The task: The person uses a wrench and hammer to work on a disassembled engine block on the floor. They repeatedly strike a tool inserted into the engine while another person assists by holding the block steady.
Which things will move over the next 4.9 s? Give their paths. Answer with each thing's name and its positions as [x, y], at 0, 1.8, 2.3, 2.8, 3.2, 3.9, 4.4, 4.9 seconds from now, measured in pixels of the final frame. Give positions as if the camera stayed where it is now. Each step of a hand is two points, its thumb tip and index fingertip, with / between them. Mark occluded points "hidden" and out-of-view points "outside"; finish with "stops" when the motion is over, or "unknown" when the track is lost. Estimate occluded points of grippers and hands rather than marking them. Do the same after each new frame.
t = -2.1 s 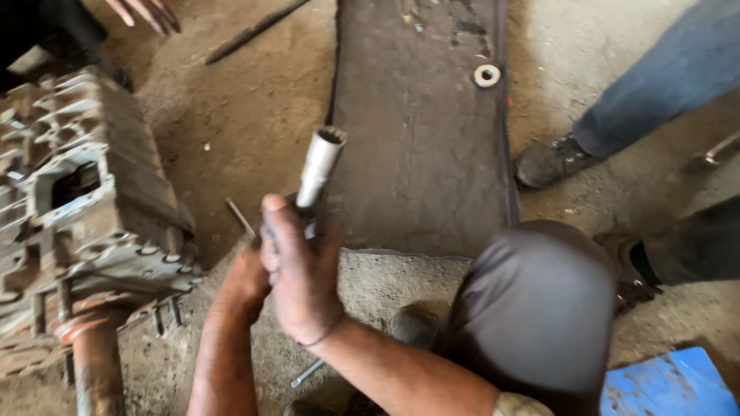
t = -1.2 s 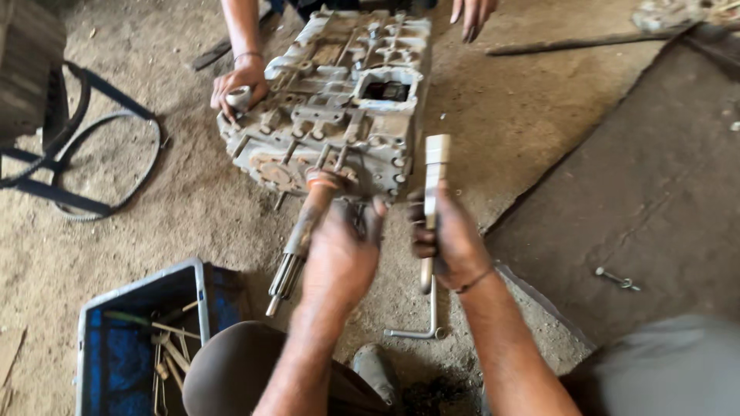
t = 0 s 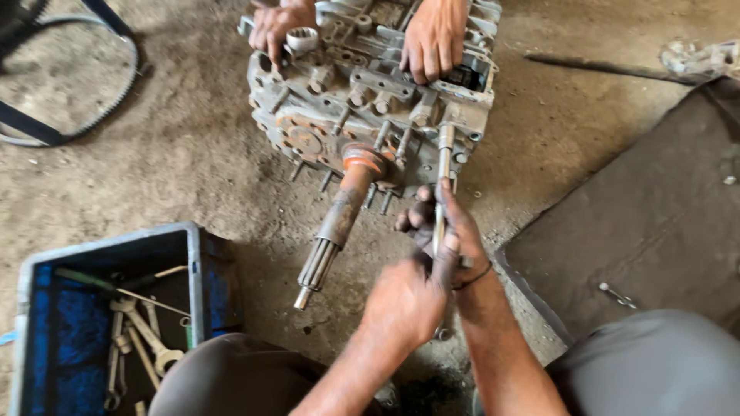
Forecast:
L-shaped socket wrench: [442, 199] hidden hidden [433, 180] [426, 199] [433, 207] [419, 199] [421, 196]

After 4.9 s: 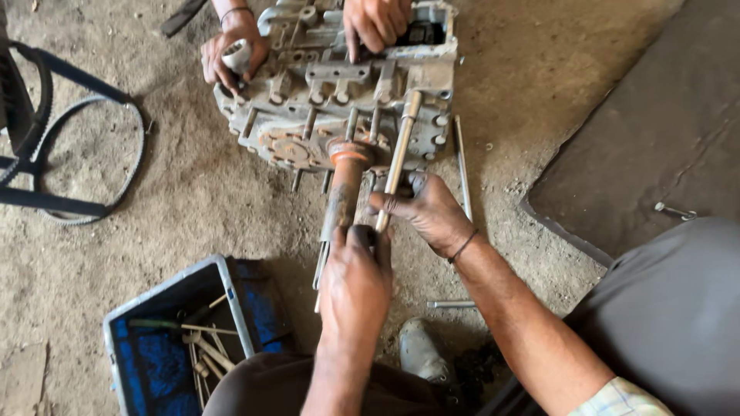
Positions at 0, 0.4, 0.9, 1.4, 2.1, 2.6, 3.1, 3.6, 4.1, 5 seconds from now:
L-shaped socket wrench: [397, 164] [397, 163] [405, 153] [401, 160] [489, 218] [548, 216] [548, 210] [547, 214] [541, 216] [503, 240]
short bolt with washer: hidden hidden hidden hidden [390, 106] [372, 107] [373, 111] [380, 105] [383, 115] [597, 177]
left hand: [387, 235]/[375, 237] [382, 238]/[386, 234] [361, 217]/[375, 217] [380, 217]/[425, 253] [424, 109]/[388, 137] [406, 99]/[417, 114] [404, 92]/[419, 123] [398, 85]/[417, 123] [411, 98]/[429, 118] [554, 125]/[551, 138]
right hand: [375, 195]/[374, 178] [387, 184]/[379, 181] [405, 172]/[390, 168] [408, 169]/[389, 166] [477, 212]/[474, 204] [537, 203]/[533, 197] [534, 193]/[534, 191] [535, 197]/[532, 195] [531, 200]/[527, 197] [499, 223]/[490, 234]

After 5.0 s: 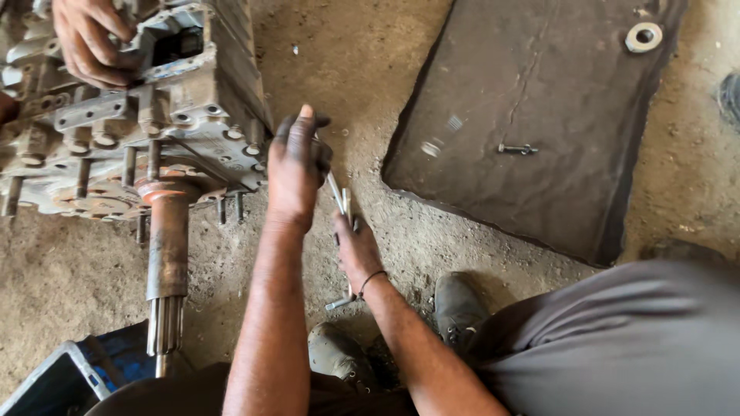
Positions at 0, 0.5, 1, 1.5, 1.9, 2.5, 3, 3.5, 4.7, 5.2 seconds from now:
L-shaped socket wrench: [349, 231] [305, 232] [255, 230] [161, 182] [120, 211] [154, 190] [170, 185] [172, 192] [161, 193] [146, 197]
short bolt with washer: [441, 138] [485, 137] stops
left hand: [310, 117]/[325, 128] [257, 140]/[265, 144] [224, 210]/[185, 203] [187, 256]/[173, 259] [174, 227]/[193, 232] [128, 234]/[184, 246] [190, 248]/[213, 257] [168, 263]/[162, 259] [5, 324]/[55, 260] [167, 275]/[85, 290]
right hand: [338, 216]/[337, 229] [297, 205]/[284, 222] [246, 195]/[238, 229] [166, 134]/[154, 159] [87, 233]/[78, 261] [189, 193]/[166, 210] [170, 219]/[168, 218] [176, 235]/[166, 232] [166, 229]/[147, 231] [121, 233]/[104, 242]

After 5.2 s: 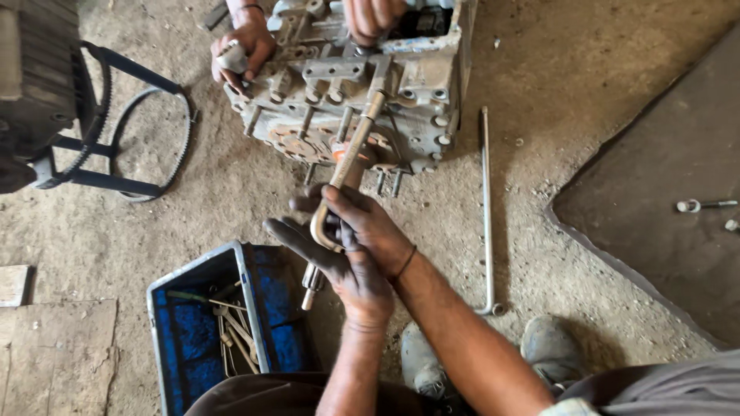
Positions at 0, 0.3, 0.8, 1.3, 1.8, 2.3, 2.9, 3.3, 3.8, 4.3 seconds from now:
L-shaped socket wrench: [347, 164] [361, 154] [357, 159] [355, 155] [356, 169] [360, 168] [359, 168] [365, 165] [372, 153] [372, 150]
left hand: [346, 245]/[277, 227] [299, 182]/[270, 146] [317, 197]/[281, 169] [343, 214]/[306, 184] [312, 254]/[283, 213] [288, 217]/[292, 182] [268, 210]/[285, 184] [294, 182]/[279, 166] [314, 173]/[305, 158] [341, 191]/[289, 180]
right hand: [320, 190]/[298, 190] [345, 194]/[323, 201] [336, 205]/[322, 201] [343, 200]/[320, 198] [332, 211]/[318, 211] [339, 207]/[323, 204] [350, 208]/[326, 203] [367, 197]/[345, 205] [381, 182]/[356, 174] [380, 174]/[350, 167]

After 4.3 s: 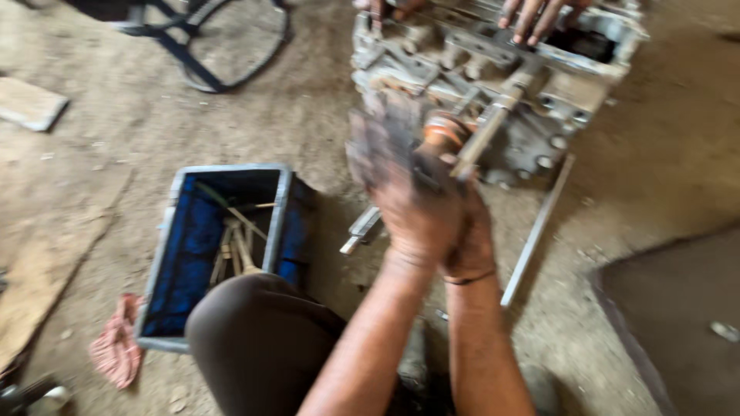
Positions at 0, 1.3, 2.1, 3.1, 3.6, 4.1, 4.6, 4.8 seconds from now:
L-shaped socket wrench: [476, 143] [469, 159] [477, 154] [691, 183] [697, 196] outside [539, 156] [448, 170]
long bolt with washer: hidden hidden hidden [484, 107] [480, 108] [584, 210] [693, 317] [693, 317]
left hand: [428, 168]/[390, 134] [415, 173]/[396, 146] [474, 186]/[439, 137] [513, 122]/[485, 99] [488, 115]/[463, 137] [581, 239]/[591, 219] [445, 195]/[429, 181] [429, 179]/[407, 176]
right hand: [468, 169]/[440, 150] [451, 181]/[433, 168] [437, 182]/[413, 166] [604, 202]/[580, 187] [613, 211]/[587, 200] [686, 244]/[647, 221] [506, 197]/[489, 207] [436, 199]/[422, 216]

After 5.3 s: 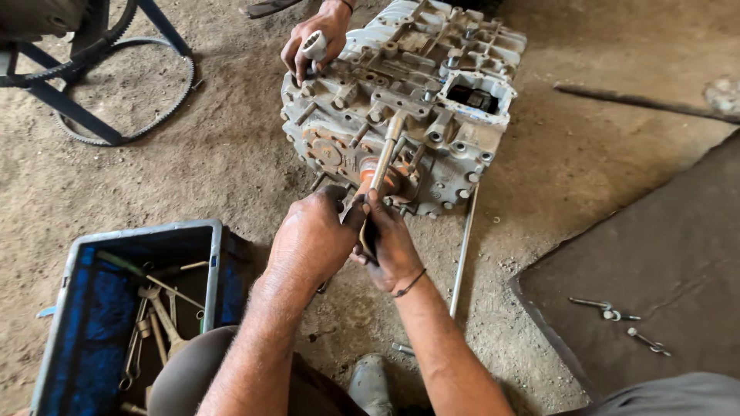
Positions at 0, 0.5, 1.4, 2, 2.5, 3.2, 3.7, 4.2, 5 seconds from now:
L-shaped socket wrench: [379, 176] [368, 157] [363, 173] [377, 157] [359, 173] [366, 170] [378, 148] [360, 173] [363, 172]
left hand: [365, 205]/[343, 202] [350, 177]/[302, 157] [280, 168]/[285, 165] [357, 160]/[338, 140] [294, 185]/[309, 160] [282, 159]/[313, 148] [365, 153]/[357, 132] [308, 193]/[293, 168] [323, 202]/[292, 177]
right hand: [375, 193]/[355, 207] [354, 171]/[343, 175] [356, 203]/[338, 198] [352, 190]/[331, 200] [351, 190]/[339, 192] [358, 190]/[347, 199] [352, 195]/[341, 199] [342, 196]/[335, 189] [343, 198]/[334, 189]

